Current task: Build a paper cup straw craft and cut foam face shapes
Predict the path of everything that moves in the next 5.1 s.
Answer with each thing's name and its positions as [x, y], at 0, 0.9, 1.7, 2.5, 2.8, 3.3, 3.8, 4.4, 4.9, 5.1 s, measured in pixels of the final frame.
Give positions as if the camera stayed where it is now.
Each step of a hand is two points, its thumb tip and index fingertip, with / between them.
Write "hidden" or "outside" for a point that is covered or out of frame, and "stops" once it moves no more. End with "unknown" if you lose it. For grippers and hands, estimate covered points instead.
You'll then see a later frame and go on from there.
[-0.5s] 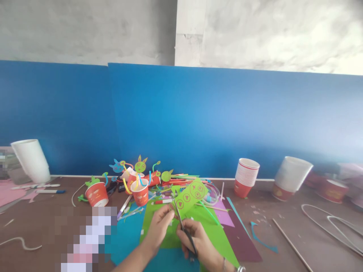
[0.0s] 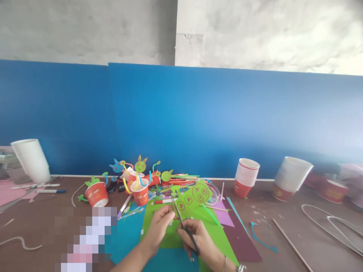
black-handled scissors: [185, 229] [185, 227] [185, 226] [187, 226] [192, 220] [193, 216] [198, 210] [187, 223] stops
green foam piece with drawn faces: [192, 199] [194, 204] [196, 211] [196, 212] [192, 205] [189, 204] [167, 201] [166, 203] [166, 205] [167, 208]
left hand: [177, 212]/[181, 214] [174, 214]/[174, 221] [177, 218]/[178, 221] [175, 218]/[175, 221] [174, 216]/[176, 221] [172, 225]/[171, 221] [175, 207]/[174, 216] [171, 204]/[173, 218] [173, 206]/[174, 222] [174, 209]/[175, 221]
right hand: [174, 231]/[179, 237] [176, 231]/[178, 238] [178, 231]/[188, 246] [181, 232]/[185, 238] [180, 221]/[187, 225] [184, 219]/[190, 222] [189, 209]/[187, 208] [178, 223]/[177, 228] [179, 221]/[178, 228] [180, 219]/[181, 229]

